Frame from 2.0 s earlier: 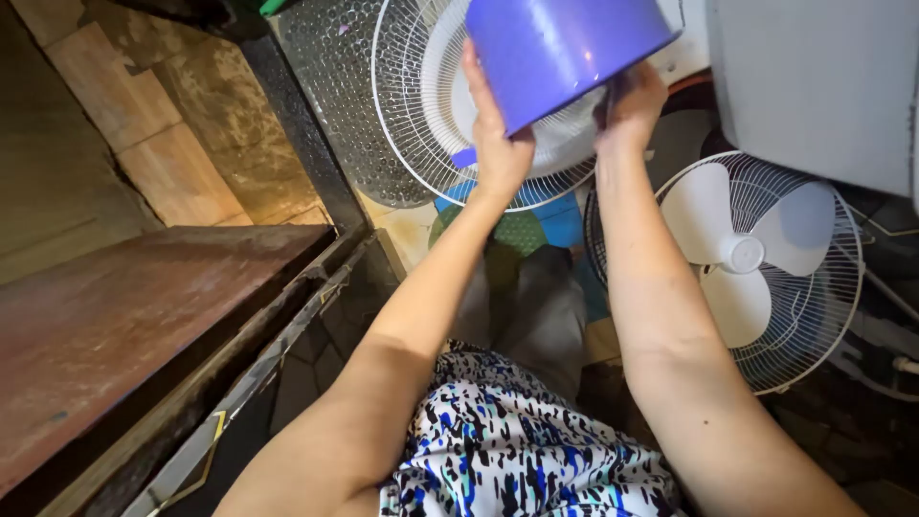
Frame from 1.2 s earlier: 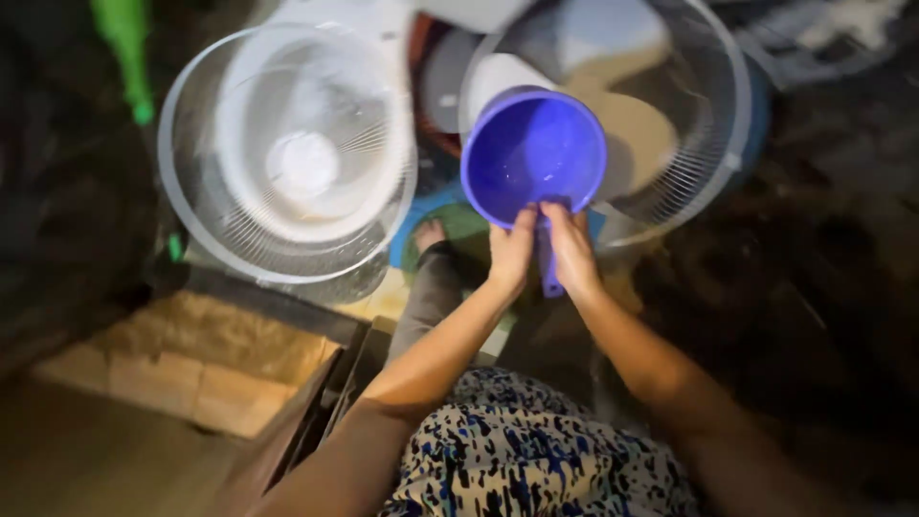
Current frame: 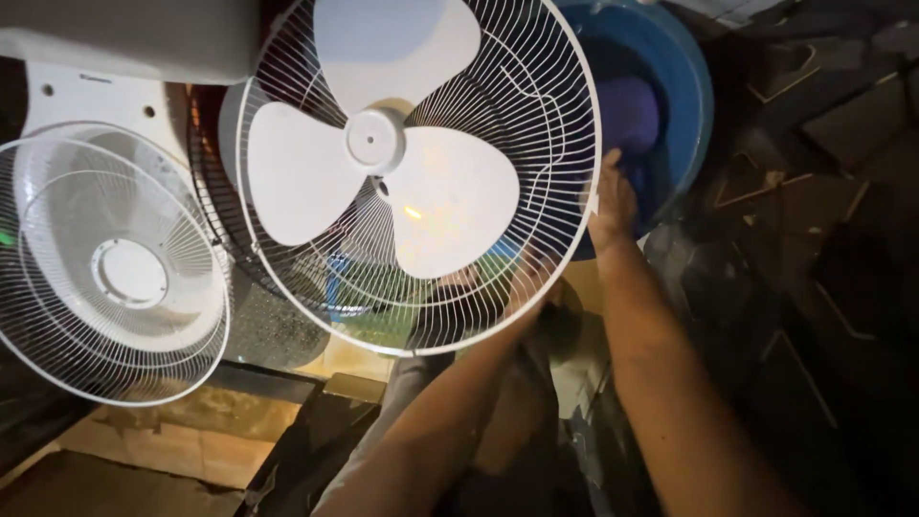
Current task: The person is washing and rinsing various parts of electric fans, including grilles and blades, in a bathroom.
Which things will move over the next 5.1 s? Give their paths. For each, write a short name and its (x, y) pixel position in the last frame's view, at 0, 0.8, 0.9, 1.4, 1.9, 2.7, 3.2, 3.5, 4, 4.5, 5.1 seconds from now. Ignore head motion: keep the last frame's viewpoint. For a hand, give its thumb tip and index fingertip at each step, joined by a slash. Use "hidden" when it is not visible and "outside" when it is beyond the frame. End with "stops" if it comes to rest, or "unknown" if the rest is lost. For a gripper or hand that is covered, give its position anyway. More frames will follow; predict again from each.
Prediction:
purple plastic water dipper: (620, 118) (589, 210) (600, 147) (594, 249) (144, 513) outside outside outside (26, 430) (97, 462) outside
white wire front fan grille with round center badge: (122, 270) (122, 270) (122, 270) (122, 270) (122, 270) (122, 270) (122, 270) (122, 270) (143, 292) (117, 300) outside
left hand: (538, 255)/(551, 249) (553, 305)/(556, 298) (531, 295)/(532, 277) (506, 315)/(513, 290) (268, 357)/(293, 329) (62, 370)/(67, 379) (144, 318)/(136, 306) (134, 342)/(112, 327) (197, 378)/(209, 389) (176, 386)/(181, 372) outside
right hand: (593, 177)/(605, 166) (593, 190)/(610, 176) (593, 189)/(610, 174) (584, 327)/(638, 288) outside outside outside (32, 441)/outside (68, 459)/(28, 418) (132, 487)/(64, 447) outside

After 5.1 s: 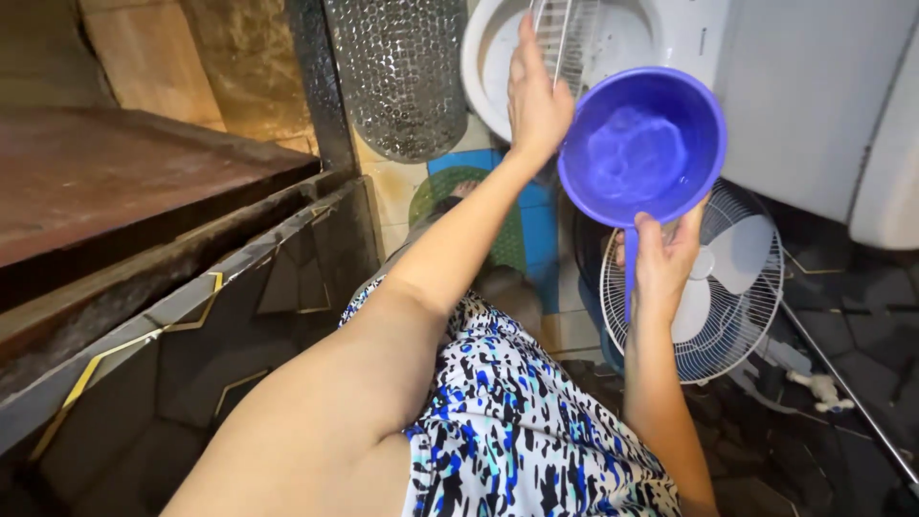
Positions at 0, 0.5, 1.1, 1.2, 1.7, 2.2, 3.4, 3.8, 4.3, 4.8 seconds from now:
purple plastic water dipper: (642, 148) (735, 133) (823, 100) (818, 90) (780, 73) (758, 80) (729, 117) (672, 121) (663, 170) (665, 179)
white wire front fan grille with round center badge: (567, 43) (586, 63) (572, 59) (564, 61) (523, 58) (545, 119) (595, 94) (599, 114) (571, 74) (552, 58)
left hand: (557, 81)/(519, 9) (608, 51)/(663, 10) (629, 67)/outside (631, 63)/(671, 6) (601, 84)/(619, 42) (593, 63)/(630, 43) (542, 64)/outside (543, 93)/(507, 57) (493, 90)/(471, 55) (466, 89)/(447, 60)
right hand: (641, 214)/(698, 173) (693, 225)/(803, 179) (747, 200)/(898, 177) (743, 195)/(895, 166) (731, 161)/(886, 127) (715, 186)/(854, 141) (687, 196)/(806, 178) (644, 199)/(744, 172) (647, 243)/(733, 207) (645, 246)/(722, 210)

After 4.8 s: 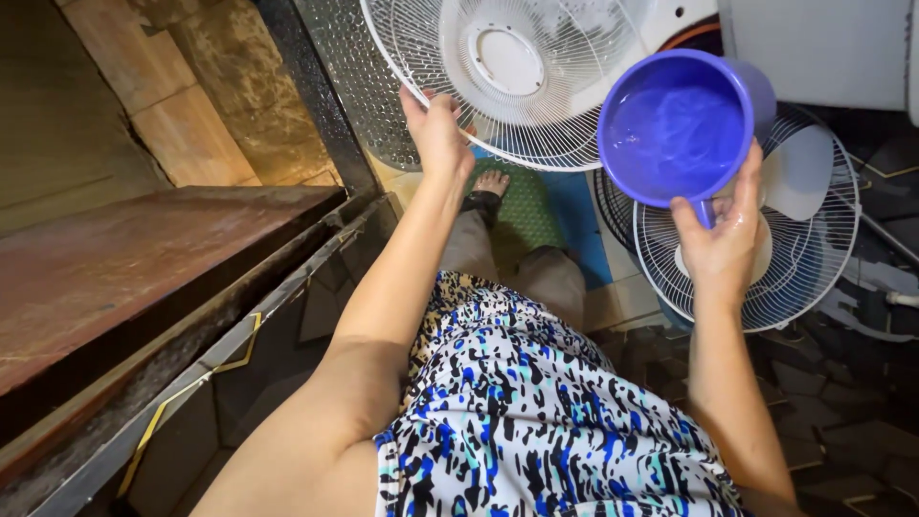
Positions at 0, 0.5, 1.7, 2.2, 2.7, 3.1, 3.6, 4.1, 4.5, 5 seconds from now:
purple plastic water dipper: (682, 129) (691, 120) (713, 194) (655, 137) (625, 90) (616, 73) (622, 43) (645, 47) (546, 48) (592, 109)
white wire front fan grille with round center badge: (508, 62) (516, 86) (548, 44) (537, 92) stops
left hand: (449, 100)/(424, 77) (448, 116)/(426, 91) (526, 168)/(570, 155) (518, 178)/(559, 157) (567, 119)/(566, 86) (582, 63)/(573, 34) (568, 107)/(570, 65) (576, 143)/(573, 119) (547, 110)/(542, 90) (538, 147)/(536, 131)
right hand: (679, 205)/(757, 145) (687, 192)/(760, 124) (694, 250)/(761, 221) (641, 202)/(713, 172) (614, 158)/(661, 109) (609, 140)/(655, 92) (619, 101)/(670, 70) (609, 68)/(592, 62) (569, 74)/(580, 61) (611, 180)/(649, 131)

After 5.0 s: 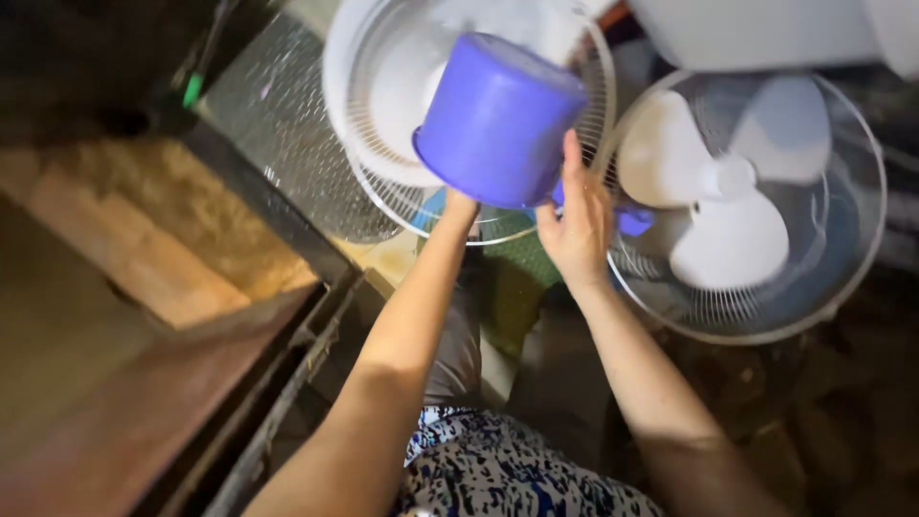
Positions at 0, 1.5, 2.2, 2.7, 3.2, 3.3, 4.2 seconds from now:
purple plastic water dipper: (500, 122) (762, 270) (763, 279) (912, 356) (709, 211) (675, 179) (457, 143)
left hand: (485, 152)/(479, 134) (704, 319)/(680, 294) (719, 324)/(694, 302) (790, 338)/(792, 303) (601, 203)/(606, 195) (585, 187)/(592, 182) (466, 173)/(429, 147)
right hand: (555, 195)/(575, 134) (724, 296)/(763, 275) (747, 309)/(746, 304) (871, 407)/(884, 387) (714, 302)/(706, 265) (692, 263)/(669, 229) (502, 193)/(506, 141)

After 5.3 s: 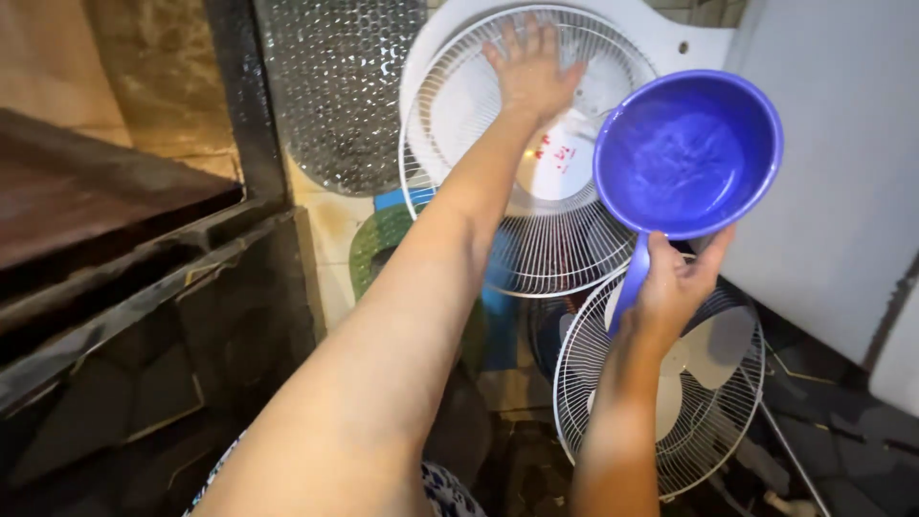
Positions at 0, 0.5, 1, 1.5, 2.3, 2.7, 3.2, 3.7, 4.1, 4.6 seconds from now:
purple plastic water dipper: (688, 154) (717, 159) (726, 204) (731, 268) (664, 308) (611, 281) (583, 184) (655, 141) (633, 224) (643, 236)
left hand: (592, 77)/(568, 26) (642, 151)/(651, 123) (601, 177)/(626, 138) (616, 222)/(647, 176) (570, 260)/(589, 227) (507, 201)/(509, 149) (528, 164)/(543, 113) (566, 149)/(573, 119) (479, 175)/(461, 130) (526, 102)/(525, 94)
right hand: (652, 233)/(732, 207) (671, 236)/(758, 213) (678, 291)/(770, 267) (690, 350)/(770, 329) (620, 388)/(702, 367) (588, 371)/(663, 341) (568, 281)/(643, 239) (622, 234)/(721, 191) (605, 320)/(691, 286) (611, 328)/(698, 296)

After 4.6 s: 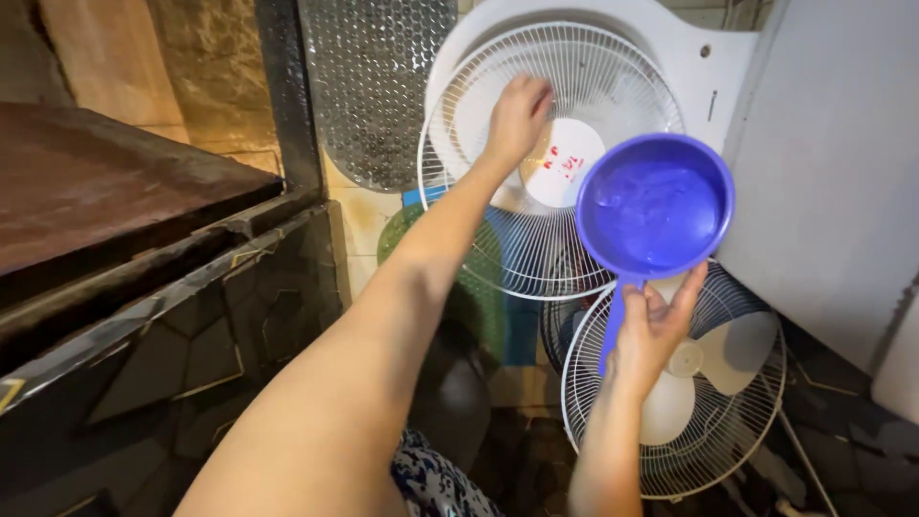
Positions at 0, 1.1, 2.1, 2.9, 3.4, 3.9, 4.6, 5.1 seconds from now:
purple plastic water dipper: (655, 207) (634, 197) (599, 213) (664, 238) (633, 301) (826, 315) outside outside
white wire front fan grille with round center badge: (560, 162) (560, 162) (560, 162) (560, 162) (595, 189) (618, 194) (626, 294) (647, 342)
left hand: (547, 98)/(546, 92) (526, 152)/(518, 159) (512, 179)/(538, 179) (567, 234)/(571, 237) (489, 251)/(469, 257) (636, 216)/(634, 165) (778, 228)/(750, 227) (750, 295)/(731, 292)
right hand: (628, 289)/(705, 259) (605, 287)/(676, 259) (604, 243)/(612, 225) (637, 301)/(684, 283) (602, 365)/(688, 347) (741, 400)/(918, 411) (878, 499)/outside (866, 516)/outside

